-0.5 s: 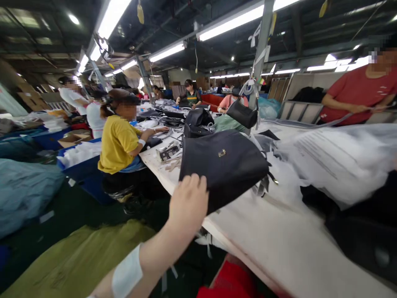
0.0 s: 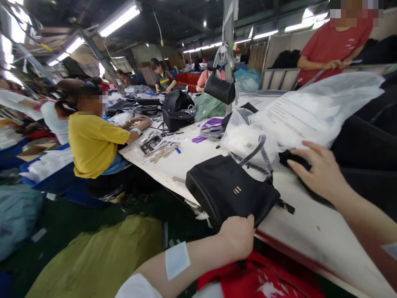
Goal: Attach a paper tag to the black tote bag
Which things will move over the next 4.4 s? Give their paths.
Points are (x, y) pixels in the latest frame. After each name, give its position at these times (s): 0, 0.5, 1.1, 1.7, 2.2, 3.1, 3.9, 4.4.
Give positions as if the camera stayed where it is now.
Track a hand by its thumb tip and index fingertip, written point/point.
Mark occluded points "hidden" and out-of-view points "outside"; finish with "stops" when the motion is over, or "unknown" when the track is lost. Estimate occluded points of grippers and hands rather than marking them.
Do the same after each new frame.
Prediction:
black tote bag with gold clasp: (233, 190) (238, 210) (261, 212) (262, 219) (263, 224) (281, 239) (277, 248) (270, 245)
black leather tag with thin strap: hidden (230, 155) (230, 155) (230, 155) (223, 157) (231, 193) (286, 198) (285, 191)
right hand: (293, 160)/(295, 153) (265, 209)/(261, 198) (276, 214)/(275, 200) unknown

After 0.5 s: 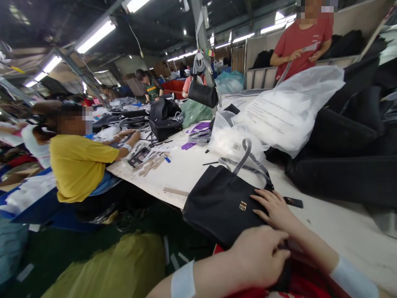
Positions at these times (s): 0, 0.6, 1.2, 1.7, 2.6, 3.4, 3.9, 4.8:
black tote bag with gold clasp: (230, 211) (251, 210) (253, 217) (254, 222) (267, 237) (269, 245) (264, 242) (263, 240)
black leather tag with thin strap: (212, 163) (212, 163) (212, 163) (208, 160) (215, 196) (271, 193) (271, 185) (213, 157)
right hand: (255, 206)/(250, 195) (267, 209)/(264, 195) unknown

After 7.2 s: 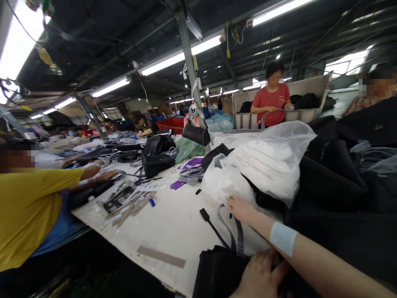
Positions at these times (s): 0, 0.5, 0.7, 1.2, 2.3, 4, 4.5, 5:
black tote bag with gold clasp: (239, 277) (232, 270) (235, 273) outside (247, 282) (262, 282) stops
large translucent plastic bag of white sleeves: (272, 161) (272, 161) (272, 161) (272, 161) (266, 165) (262, 178) (266, 181) (261, 176)
left hand: outside/(292, 262) (291, 297)/(284, 259) (289, 295)/(282, 262) (285, 286)/(279, 266) (281, 282)/(278, 268) (247, 189)/(240, 170) (252, 183)/(240, 158) (245, 154)/(244, 155)
right hand: (233, 204)/(228, 202) (229, 192)/(231, 191) (232, 187)/(234, 192) (240, 191)/(241, 189) (234, 186)/(235, 186) (260, 202)/(259, 192) (277, 175)/(277, 169) (261, 195)/(265, 189)

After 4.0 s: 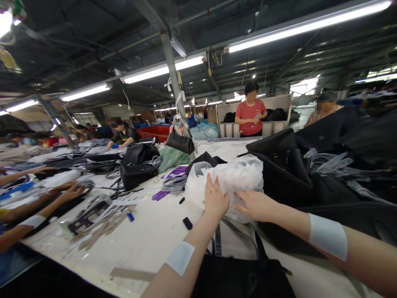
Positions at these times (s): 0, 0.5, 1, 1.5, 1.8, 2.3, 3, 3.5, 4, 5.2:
large translucent plastic bag of white sleeves: (236, 182) (240, 185) (236, 181) (238, 183) (223, 162) (161, 221) (166, 209) stops
small white paper sleeve: hidden hidden hidden hidden hidden hidden (211, 244) outside outside outside
left hand: (225, 193)/(218, 176) (230, 188)/(219, 165) (223, 162)/(222, 162) (226, 168)/(227, 170) (195, 138)/(197, 141) (160, 191)/(162, 193) (203, 248)/(203, 261) outside outside outside
right hand: (235, 204)/(235, 195) (249, 179)/(249, 174) (235, 198)/(239, 192) (243, 186)/(244, 191) (222, 148)/(220, 146) (169, 210)/(173, 214) (223, 242)/(221, 241) outside (252, 280)/(252, 284) (263, 289)/outside

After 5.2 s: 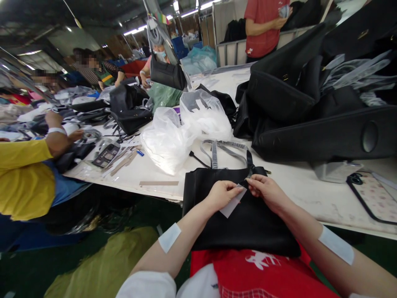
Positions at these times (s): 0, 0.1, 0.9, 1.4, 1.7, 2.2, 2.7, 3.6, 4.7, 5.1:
small white paper sleeve: (233, 201) (233, 201) (230, 206) (234, 197) (236, 192) (231, 195) (231, 195) (239, 178) (240, 184) (236, 181)
left hand: (244, 188)/(242, 193) (244, 192)/(242, 194) (240, 196)/(240, 201) (241, 199)/(243, 201) (244, 194)/(243, 197) (241, 189)/(239, 193) (239, 188)/(238, 193) (242, 177)/(243, 181) (246, 178)/(246, 188) (242, 178)/(239, 186)
right hand: (246, 178)/(251, 186) (247, 179)/(251, 186) (250, 197)/(252, 195) (246, 194)/(245, 194) (242, 185)/(247, 195) (249, 170)/(245, 160) (240, 177)/(245, 166) (245, 176)/(239, 174) (250, 179)/(244, 175) (303, 183)/(297, 175)

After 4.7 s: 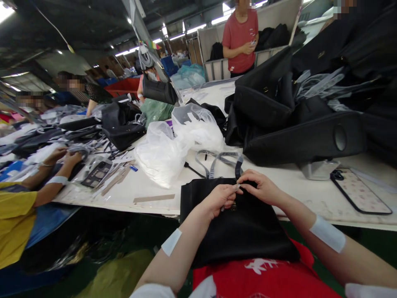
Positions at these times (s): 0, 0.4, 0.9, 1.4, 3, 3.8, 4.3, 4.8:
small white paper sleeve: (236, 190) (232, 188) (229, 193) (230, 196) (231, 196) (235, 190) (232, 200) (232, 195)
black handbag with oval side patch: (304, 141) (304, 141) (298, 141) (295, 120) (289, 132) stops
left hand: (241, 184)/(242, 194) (237, 184)/(236, 192) (236, 184)/(236, 191) (238, 184)/(238, 190) (237, 185)/(239, 192) (233, 189)/(238, 198) (234, 195)/(238, 205) (233, 193)/(239, 204)
right hand: (245, 184)/(239, 181) (293, 183)/(287, 177) (339, 148)/(337, 159) (323, 121)/(326, 129) unknown

